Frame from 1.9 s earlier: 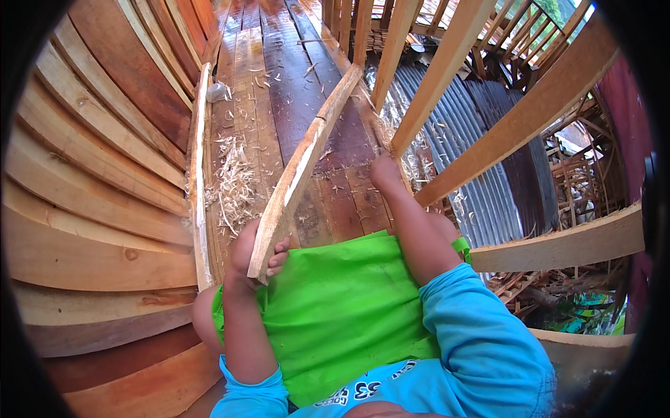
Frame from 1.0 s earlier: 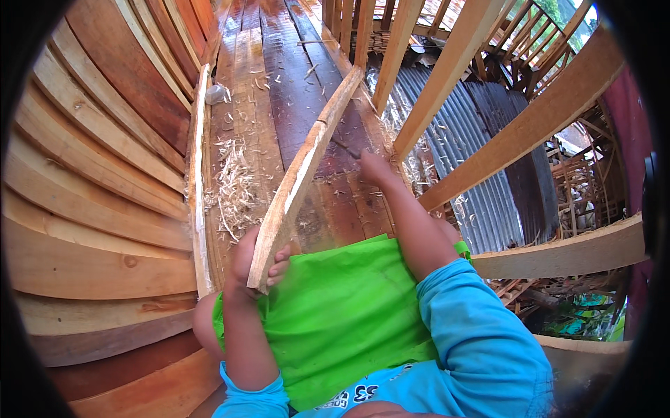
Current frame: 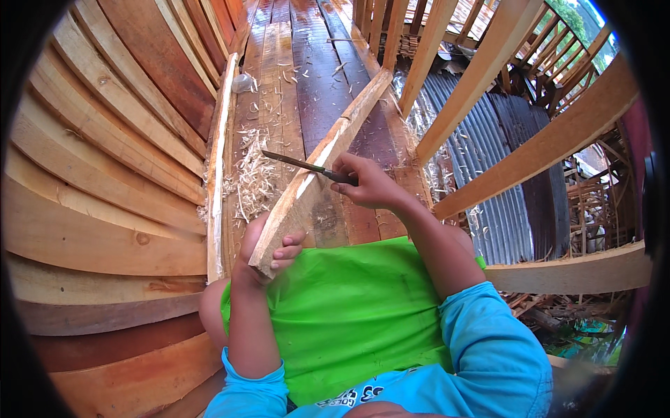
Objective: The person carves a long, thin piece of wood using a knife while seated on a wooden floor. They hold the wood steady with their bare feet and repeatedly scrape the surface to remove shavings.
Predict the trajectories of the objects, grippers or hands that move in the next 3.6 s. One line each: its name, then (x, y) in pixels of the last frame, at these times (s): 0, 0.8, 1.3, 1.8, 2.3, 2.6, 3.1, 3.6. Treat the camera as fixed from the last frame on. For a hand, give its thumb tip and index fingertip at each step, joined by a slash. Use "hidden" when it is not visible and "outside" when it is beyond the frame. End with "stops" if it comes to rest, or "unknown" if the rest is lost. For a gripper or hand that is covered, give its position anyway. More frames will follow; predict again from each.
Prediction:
dark-handled knife: (312, 167) (370, 169) (380, 144) (315, 179) (319, 178) (316, 180) stops
right hand: (334, 183)/(341, 178) (392, 178)/(394, 170) (393, 157)/(387, 167) (338, 192)/(342, 182) (341, 169)/(351, 194) stops

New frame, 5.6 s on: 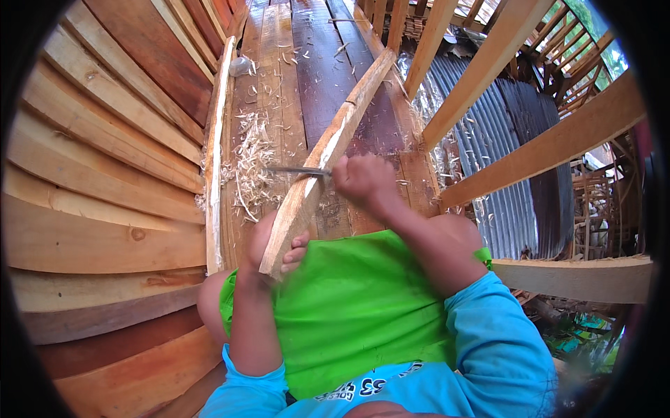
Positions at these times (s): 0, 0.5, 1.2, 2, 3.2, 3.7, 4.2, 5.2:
dark-handled knife: (316, 171) (303, 182) (289, 189) (259, 149) (302, 184) (300, 178) (309, 162) (278, 191)
left hand: (285, 211)/(306, 215) (277, 208)/(298, 213) (280, 199)/(300, 200) (291, 196)/(308, 201) (283, 200)/(302, 205) (280, 205)/(298, 207) stops
right hand: (340, 164)/(352, 185) (331, 164)/(344, 181) (336, 156)/(347, 166) (327, 122)/(337, 150) (335, 178)/(348, 185) (329, 177)/(344, 182) (332, 171)/(345, 176) (325, 176)/(343, 184)

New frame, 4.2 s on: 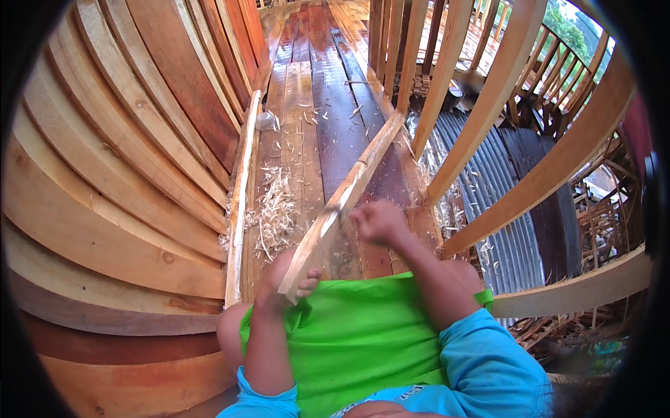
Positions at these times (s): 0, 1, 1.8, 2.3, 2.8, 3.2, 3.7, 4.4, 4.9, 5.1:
dark-handled knife: (337, 210) (315, 229) (348, 200) (333, 219) (356, 222) (365, 223) (315, 218) stops
bunch of pale wood shavings: (275, 210) (275, 210) (275, 210) (275, 210) (275, 210) (275, 210) (275, 210) (265, 232) (261, 234) (264, 239)
left hand: (301, 248)/(318, 251) (298, 248)/(318, 252) (300, 247)/(320, 250) (295, 248)/(316, 249) (298, 241)/(318, 242) (316, 240)/(335, 247) (317, 236)/(340, 242) (315, 236)/(339, 248) stops
right hand: (347, 222)/(358, 227) (341, 226)/(356, 234) (357, 210)/(364, 218) (341, 223)/(353, 226) (371, 194)/(372, 199) (375, 221)/(383, 221) (277, 236)/(273, 185) (283, 243)/(266, 216) (272, 257)/(260, 227) (275, 244)/(271, 240)

